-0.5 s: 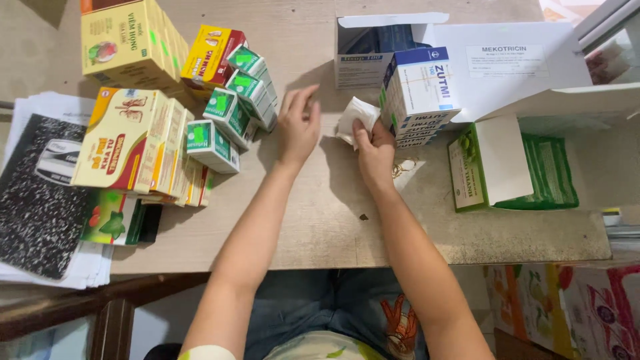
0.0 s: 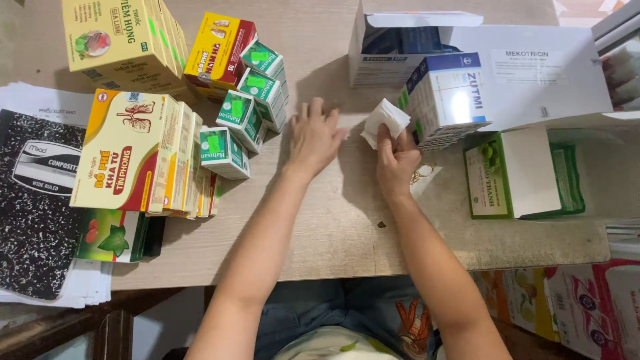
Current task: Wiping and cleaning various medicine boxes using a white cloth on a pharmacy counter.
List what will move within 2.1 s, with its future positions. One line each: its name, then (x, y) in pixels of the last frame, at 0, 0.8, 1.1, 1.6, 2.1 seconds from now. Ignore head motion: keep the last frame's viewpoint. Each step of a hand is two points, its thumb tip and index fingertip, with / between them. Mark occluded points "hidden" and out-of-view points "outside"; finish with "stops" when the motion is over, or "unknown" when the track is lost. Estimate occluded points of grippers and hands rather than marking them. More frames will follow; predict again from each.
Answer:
folded white cloth: (386, 121) (385, 122) (380, 125) (357, 124) (346, 121)
left hand: (341, 128)/(333, 115) (353, 122)/(347, 124) (360, 128)/(361, 107) (352, 115)/(343, 111) (338, 112)/(335, 94)
right hand: (384, 130)/(385, 119) (391, 127)/(394, 115) (380, 133)/(387, 112) (363, 133)/(367, 119) (347, 126)/(352, 111)

